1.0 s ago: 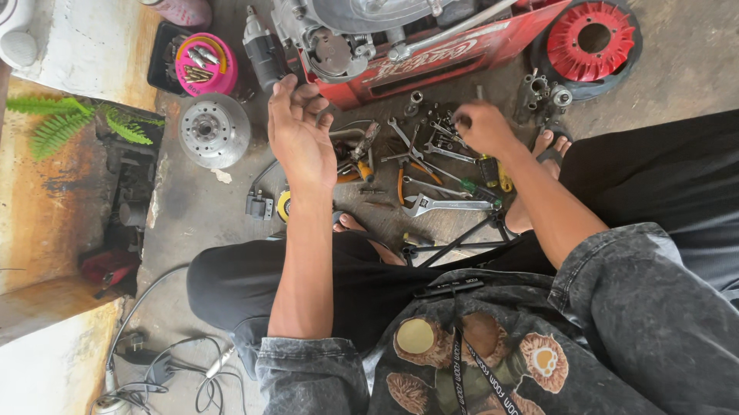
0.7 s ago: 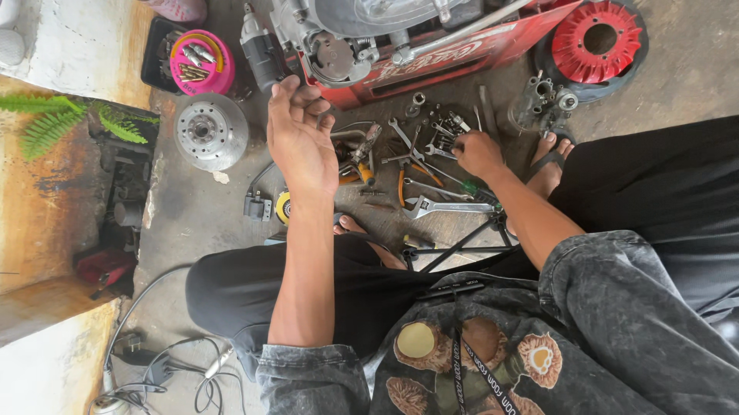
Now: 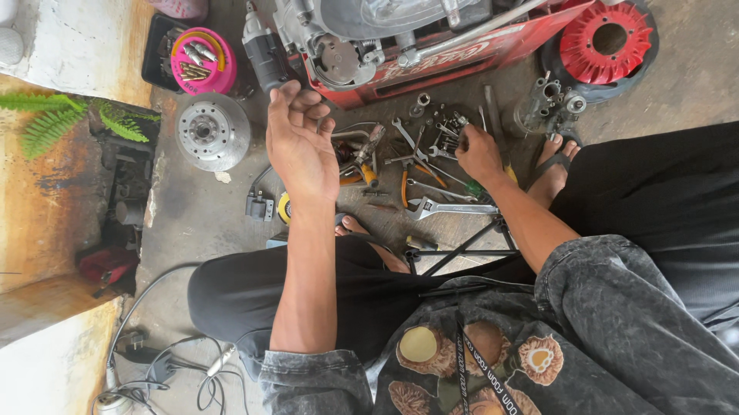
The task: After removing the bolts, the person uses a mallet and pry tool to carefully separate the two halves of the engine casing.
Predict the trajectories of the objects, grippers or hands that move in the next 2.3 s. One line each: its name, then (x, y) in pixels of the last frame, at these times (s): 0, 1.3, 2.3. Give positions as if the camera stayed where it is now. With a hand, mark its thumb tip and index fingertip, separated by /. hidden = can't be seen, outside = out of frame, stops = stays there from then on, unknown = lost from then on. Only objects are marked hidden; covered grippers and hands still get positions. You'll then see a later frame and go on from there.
small dark metal socket bit: (462, 142) (455, 137) (395, 87)
left hand: (275, 94)/(296, 86) (267, 106)/(288, 96) (337, 100)/(345, 97)
right hand: (462, 145)/(463, 139) (456, 144)/(459, 138) (373, 81)/(369, 77)

